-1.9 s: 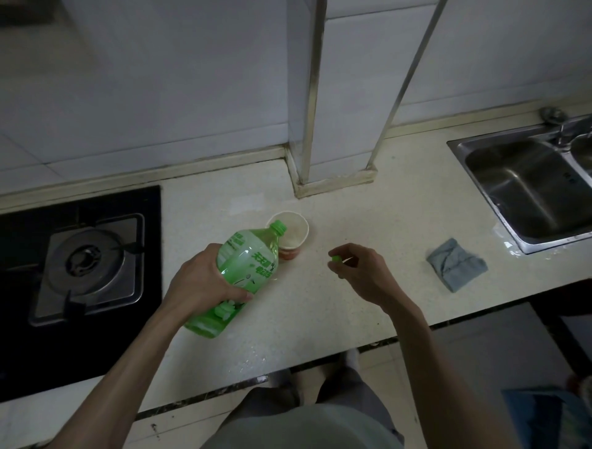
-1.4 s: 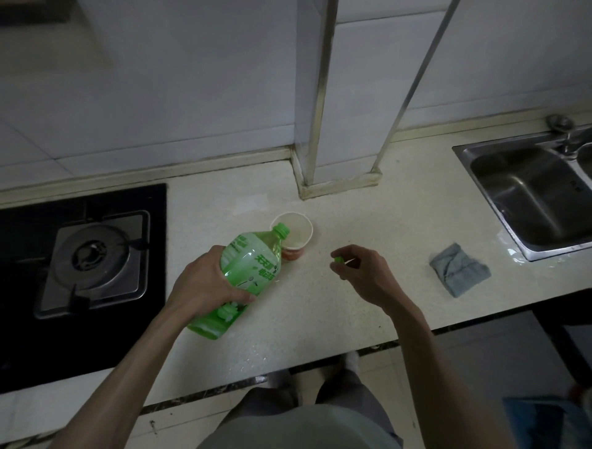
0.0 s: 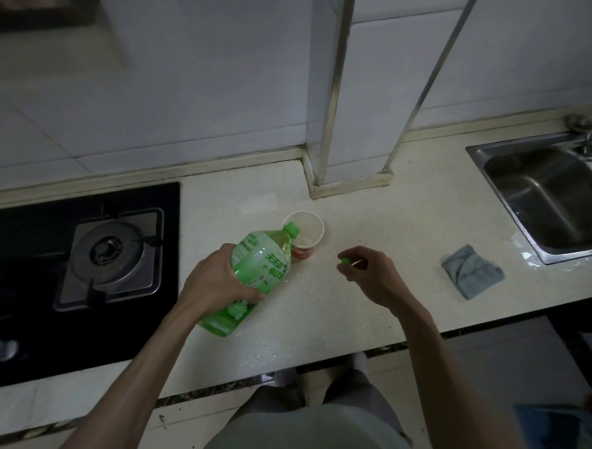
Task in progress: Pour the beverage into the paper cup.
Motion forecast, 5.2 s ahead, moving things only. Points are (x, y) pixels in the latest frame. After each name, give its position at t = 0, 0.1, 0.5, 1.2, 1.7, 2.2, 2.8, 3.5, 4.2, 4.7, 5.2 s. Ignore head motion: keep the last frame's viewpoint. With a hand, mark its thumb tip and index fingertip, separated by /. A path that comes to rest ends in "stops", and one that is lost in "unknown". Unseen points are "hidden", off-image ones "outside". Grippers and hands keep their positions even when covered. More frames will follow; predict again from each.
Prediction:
large green beverage bottle: (250, 280) (249, 280) (250, 280) (251, 272) (251, 269) (251, 265) (251, 264) (252, 262) (251, 263) (251, 265) (261, 255)
green bottle cap: (345, 263) (345, 262) (343, 263) (342, 264) (343, 263) (342, 261) (343, 262) (344, 261) (343, 259) (343, 255) (328, 208)
left hand: (266, 295)/(245, 255) (265, 295)/(245, 255) (266, 295)/(245, 255) (264, 291)/(243, 248) (264, 289)/(245, 246) (264, 284)/(245, 242) (264, 283)/(245, 240) (265, 281)/(247, 240) (263, 282)/(245, 240) (264, 284)/(245, 242) (272, 285)/(251, 229)
right hand: (340, 263)/(339, 255) (339, 262)/(339, 255) (339, 264)/(337, 256) (336, 266)/(337, 256) (337, 265)/(337, 255) (338, 264)/(337, 255) (338, 264)/(338, 254) (339, 262)/(339, 254) (337, 260)/(337, 251) (337, 257)/(337, 248) (327, 217)/(328, 200)

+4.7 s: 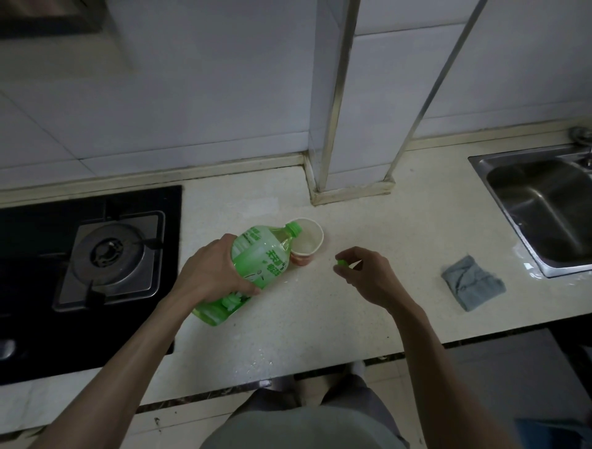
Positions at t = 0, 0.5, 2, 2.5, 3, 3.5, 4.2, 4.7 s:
large green beverage bottle: (249, 271) (259, 262) (234, 284) (234, 278) (245, 282) (306, 285) (372, 292) (337, 310)
green bottle cap: (341, 264) (327, 217) (285, 234) (282, 222) (289, 229) (363, 226) hidden hidden
left hand: (262, 291)/(244, 248) (269, 293)/(250, 236) (235, 327)/(233, 254) (243, 320)/(228, 249) (257, 325)/(238, 252) (320, 330)/(296, 253) (401, 332)/(352, 258) (361, 356)/(325, 277)
right hand: (335, 265)/(336, 256) (326, 227)/(327, 209) (286, 241)/(273, 217) (304, 188)/(298, 226) (281, 228)/(301, 232) (343, 207)/(374, 226) (390, 185)/(434, 208) (364, 194)/(406, 215)

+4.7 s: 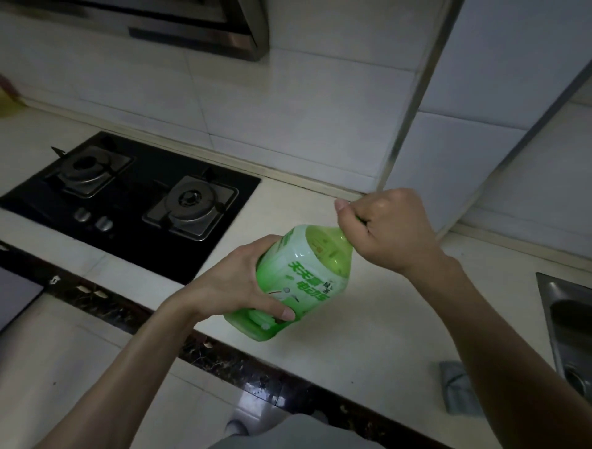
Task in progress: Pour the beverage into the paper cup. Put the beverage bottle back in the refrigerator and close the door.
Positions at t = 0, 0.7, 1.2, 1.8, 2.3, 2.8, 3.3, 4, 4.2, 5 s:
large green beverage bottle: (292, 279) (272, 261) (279, 256) (307, 262) (319, 252) (180, 279) outside outside outside outside
green bottle cap: hidden hidden (327, 208) (363, 219) (352, 200) (177, 207) outside outside outside outside
left hand: (290, 318)/(298, 254) (265, 299)/(279, 237) (277, 294)/(280, 229) (309, 298)/(305, 236) (331, 287)/(303, 230) (211, 304)/(152, 262) outside outside outside outside
right hand: (338, 197)/(370, 233) (322, 189)/(346, 226) (304, 191)/(344, 219) (356, 204)/(377, 233) (371, 175)/(359, 221) (230, 231)/(208, 239) outside outside outside outside

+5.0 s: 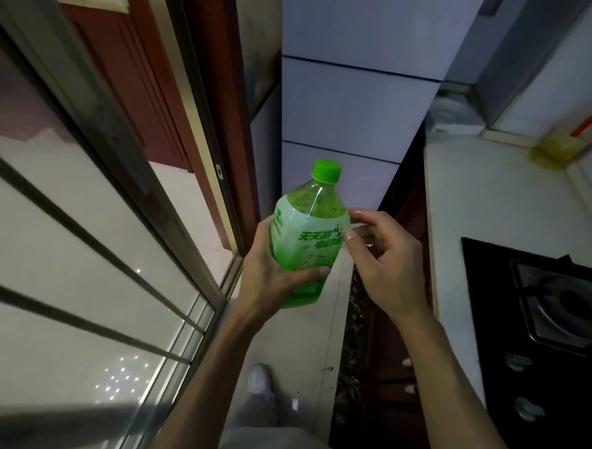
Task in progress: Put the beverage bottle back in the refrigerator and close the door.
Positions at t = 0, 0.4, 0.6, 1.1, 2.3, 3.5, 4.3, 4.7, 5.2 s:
large green beverage bottle: (309, 239) (280, 151) (284, 123) (308, 63) (271, 41) (259, 62) (341, 103) (361, 107) (350, 86)
green bottle cap: (327, 170) (286, 78) (290, 54) (314, 1) outside outside (355, 25) (381, 29) (366, 15)
pale lavender upper refrigerator door: (372, 33) (372, 33) (372, 33) (372, 33) outside (389, 4) (503, 34) (540, 41) (535, 68)
left hand: (325, 272)/(286, 217) (293, 172)/(266, 139) (298, 141)/(271, 115) (324, 74)/(292, 59) (284, 44)/(262, 49) (276, 74)/(249, 60) (356, 118)/(336, 99) (374, 126)/(355, 105) (362, 99)/(343, 87)
right hand: (350, 231)/(349, 212) (316, 135)/(314, 127) (316, 107)/(313, 100) (335, 41)/(329, 42) (271, 14)/outside (294, 72)/(294, 75) (387, 125)/(385, 126) (408, 105)/(407, 91) (393, 75)/(404, 69)

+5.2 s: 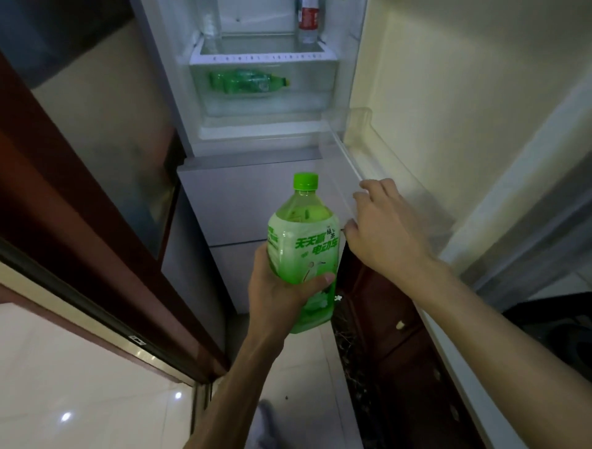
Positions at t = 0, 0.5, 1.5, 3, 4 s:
large green beverage bottle: (304, 256) (283, 196) (247, 112) (264, 11) (264, 16)
green bottle cap: (305, 181) (277, 113) (245, 23) outside outside
pale lavender upper refrigerator door: (476, 144) (488, 164) (432, 128) stops
left hand: (333, 279)/(290, 246) (298, 202)/(267, 181) (265, 113)/(233, 91) (269, 16)/(259, 2) (259, 45)/(255, 46)
right hand: (354, 218)/(360, 201) (339, 172)/(346, 168) (280, 93)/(279, 89) outside (285, 46)/(287, 57)

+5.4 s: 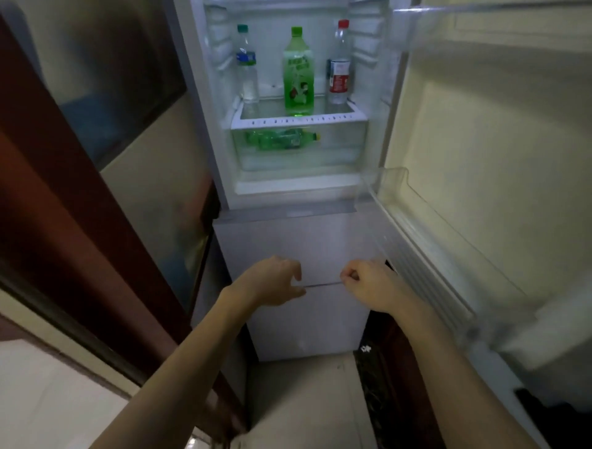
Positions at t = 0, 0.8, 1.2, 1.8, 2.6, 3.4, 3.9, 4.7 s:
pale lavender upper refrigerator door: (495, 181) (495, 181) (507, 182) (355, 171) (343, 120) (303, 104) (302, 107) (290, 125)
left hand: (306, 286)/(299, 274) (413, 393)/(400, 373) (530, 445)/(514, 411) (364, 382)/(347, 348) (230, 280)/(218, 255) (215, 220)/(209, 204) (231, 204)/(214, 197) (308, 282)/(309, 276)
right hand: (346, 274)/(343, 277) outside outside (471, 344)/(454, 343) (259, 212)/(253, 187) (248, 166)/(229, 145) (254, 158)/(237, 144) (393, 289)/(388, 279)

